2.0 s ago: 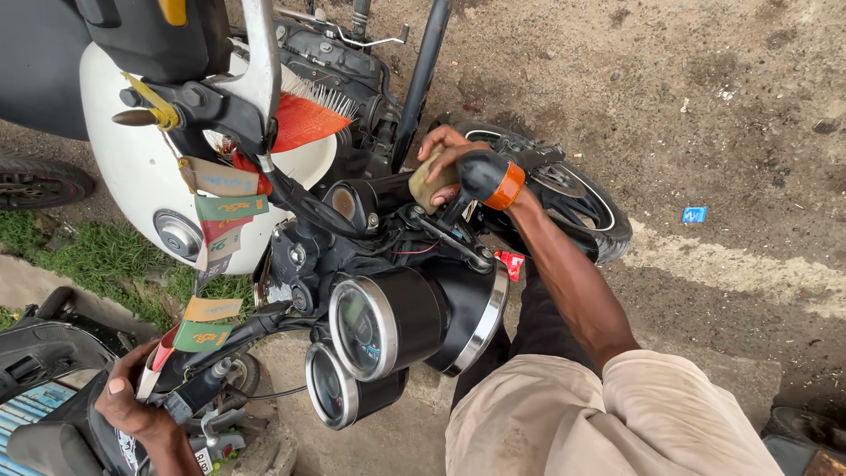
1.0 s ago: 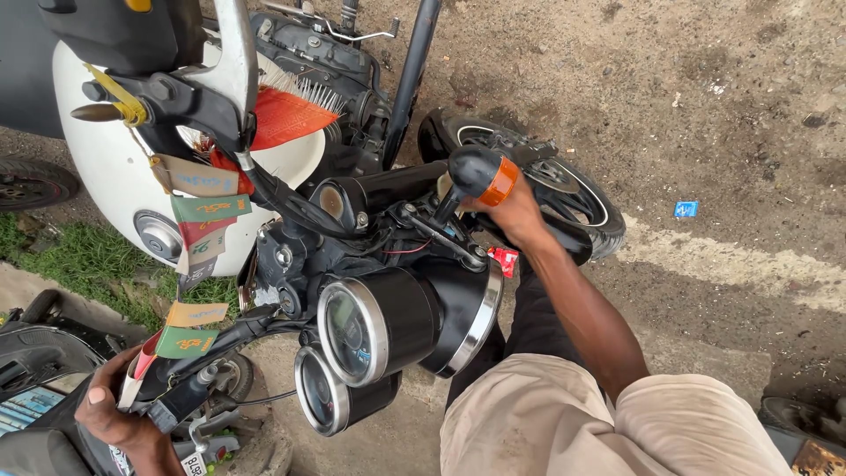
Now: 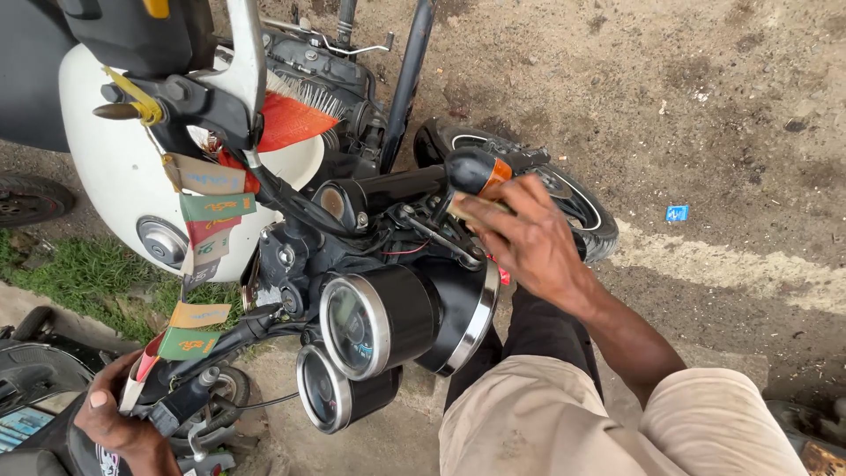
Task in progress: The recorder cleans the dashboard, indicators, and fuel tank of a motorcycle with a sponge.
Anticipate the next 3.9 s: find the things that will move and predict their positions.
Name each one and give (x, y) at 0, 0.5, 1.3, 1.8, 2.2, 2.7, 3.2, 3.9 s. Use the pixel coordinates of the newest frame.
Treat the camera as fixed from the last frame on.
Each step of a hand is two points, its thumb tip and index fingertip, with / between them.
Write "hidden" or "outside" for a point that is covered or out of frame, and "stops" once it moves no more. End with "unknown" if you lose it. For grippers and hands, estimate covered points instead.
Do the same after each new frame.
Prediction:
olive-yellow sponge: (465, 208) (452, 183) (473, 168) (350, 251) (567, 286) (480, 401) (449, 372) (403, 328)
motorcycle handlebar with gauges: (282, 268) (285, 254) (292, 206) (288, 235) (282, 272) (270, 359) (230, 433) (202, 413)
left hand: (93, 396)/(134, 357) (100, 391)/(135, 356) (93, 248)/(126, 229) unknown
right hand: (474, 239)/(461, 203) (452, 203)/(453, 173) (467, 182)/(473, 152) (341, 244)/(353, 246) (570, 290)/(571, 259) (466, 407)/(493, 383) (406, 329)/(394, 316) (401, 339)/(398, 324)

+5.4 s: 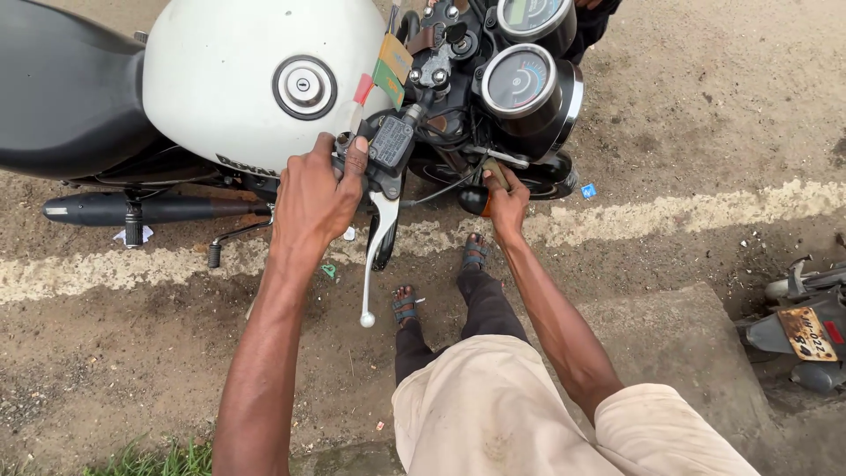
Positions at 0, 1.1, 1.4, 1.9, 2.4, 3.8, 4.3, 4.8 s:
olive-yellow sponge: (494, 173) (535, 162) (522, 136) (537, 143) (553, 151) (478, 100) (478, 89) (584, 145)
motorcycle handlebar with gauges: (430, 59) (436, 49) (440, 49) (437, 53) (421, 55) (403, 69) (412, 73) (422, 64)
left hand: (365, 137)/(338, 152) (366, 133)/(341, 152) (370, 134)/(342, 148) (372, 136)/(340, 149) (365, 136)/(345, 161) (363, 144)/(344, 164) (367, 143)/(347, 167) (376, 142)/(353, 165)
right hand: (485, 176)/(494, 163) (531, 174)/(522, 153) (524, 144)/(524, 126) (523, 164)/(500, 147) (564, 176)/(544, 155) (490, 130)/(480, 102) (497, 117)/(487, 89) (584, 172)/(571, 147)

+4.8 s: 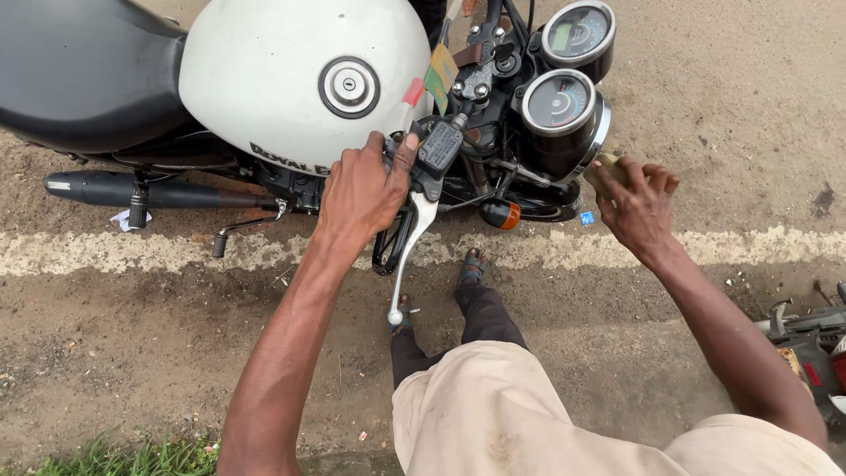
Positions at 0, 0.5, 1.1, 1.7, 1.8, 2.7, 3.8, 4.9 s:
olive-yellow sponge: (607, 169) (532, 180) (558, 298) (513, 287) (510, 254) (517, 150) hidden (469, 164)
motorcycle handlebar with gauges: (469, 73) (494, 77) (501, 79) (493, 66) (496, 55) (573, 97) (575, 84) (579, 90)
left hand: (417, 140)/(388, 162) (440, 133)/(396, 147) (468, 132)/(422, 161) (525, 145)/(509, 150) (546, 170)/(516, 144) (611, 214)/(589, 193) (601, 207)/(580, 187) (611, 209)/(589, 192)
right hand: (604, 196)/(594, 170) (516, 191)/(517, 174) (546, 293)/(561, 284) (511, 289)/(516, 278) (511, 261)/(515, 249) (510, 149)/(517, 141) (500, 164)/(494, 165) (482, 167)/(475, 160)

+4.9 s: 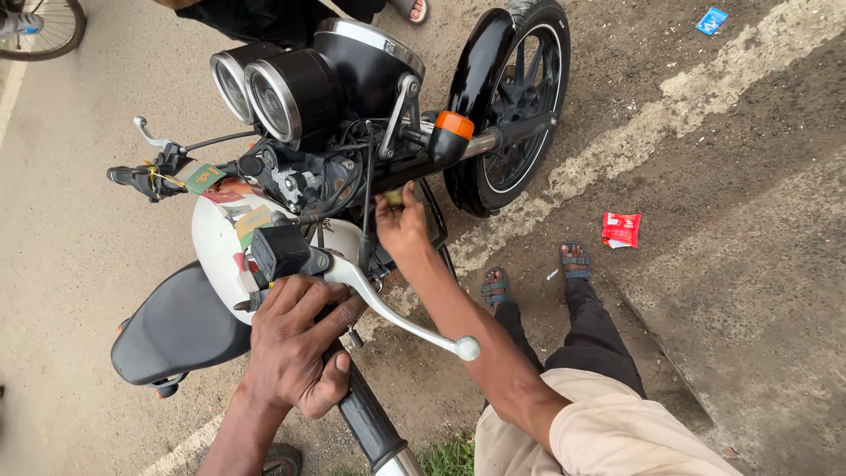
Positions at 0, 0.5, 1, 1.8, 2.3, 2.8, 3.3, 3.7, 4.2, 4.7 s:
olive-yellow sponge: (394, 196) (385, 193) (374, 189) (369, 206) (328, 169) (358, 209) (430, 209) (285, 257) (321, 262) (317, 248)
motorcycle handlebar with gauges: (271, 192) (269, 194) (265, 191) (252, 196) (231, 212) (286, 208) (252, 271) (276, 259) (293, 253) (241, 285)
left hand: (347, 353)/(363, 296) (341, 354)/(356, 295) (337, 358)/(351, 299) (321, 366)/(337, 308) (320, 390)/(336, 338) (336, 350)/(338, 331) (320, 286)/(339, 274) (370, 249)/(370, 237) (414, 229)/(395, 223) (406, 235)/(397, 234)
right hand: (410, 182)/(398, 184) (429, 165)/(437, 167) (347, 217)/(359, 204) (378, 228)/(370, 210) (348, 190)/(322, 162) (370, 229)/(350, 211) (438, 226)/(420, 203) (320, 260)/(288, 258) (337, 259)/(328, 258) (331, 240)/(312, 238)

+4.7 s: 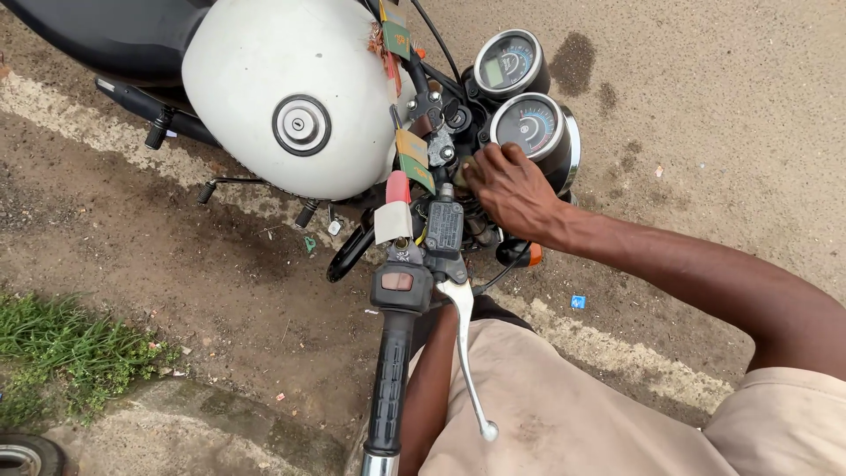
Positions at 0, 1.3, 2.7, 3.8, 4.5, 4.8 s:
olive-yellow sponge: (464, 172) (477, 171) (410, 220) (402, 149) (431, 163) (450, 187)
motorcycle handlebar with gauges: (434, 132) (434, 132) (211, 217) (391, 139) (475, 133) (482, 132)
left hand: (476, 230)/(470, 220) (461, 261)/(454, 253) (404, 222)/(401, 202) (404, 146)/(399, 141) (435, 158)/(434, 158) (454, 177)/(458, 178)
right hand: (485, 188)/(471, 162) (492, 197)/(484, 171) (416, 434)/(454, 358) (503, 418)/(516, 396) (619, 463)/(625, 438) (628, 462)/(629, 440)

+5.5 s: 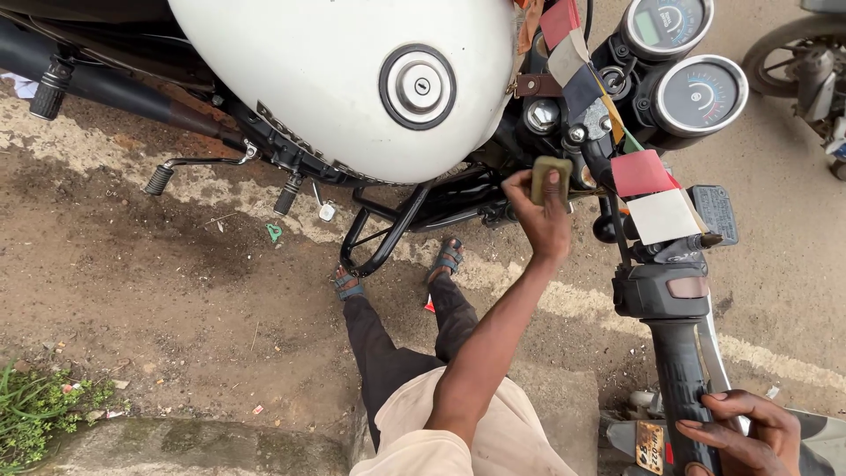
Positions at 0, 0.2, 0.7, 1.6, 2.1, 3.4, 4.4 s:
olive-yellow sponge: (551, 181) (521, 139) (543, 156) (511, 135) (544, 27) (544, 44) (545, 83)
motorcycle handlebar with gauges: (586, 112) (589, 109) (598, 102) (587, 99) (608, 77) (582, 152) (575, 132)
left hand: (551, 168)/(536, 167) (527, 143)/(510, 141) (537, 145)/(522, 151) (525, 131)/(498, 125) (552, 26)/outside (550, 82)/(540, 37) (529, 94)/(537, 67)
right hand: (685, 445)/(692, 423) (685, 446)/(692, 424) (716, 431)/(714, 417) (688, 434)/(697, 401) (696, 409)/(717, 371) (696, 435)/(694, 421) (657, 439)/(668, 410)

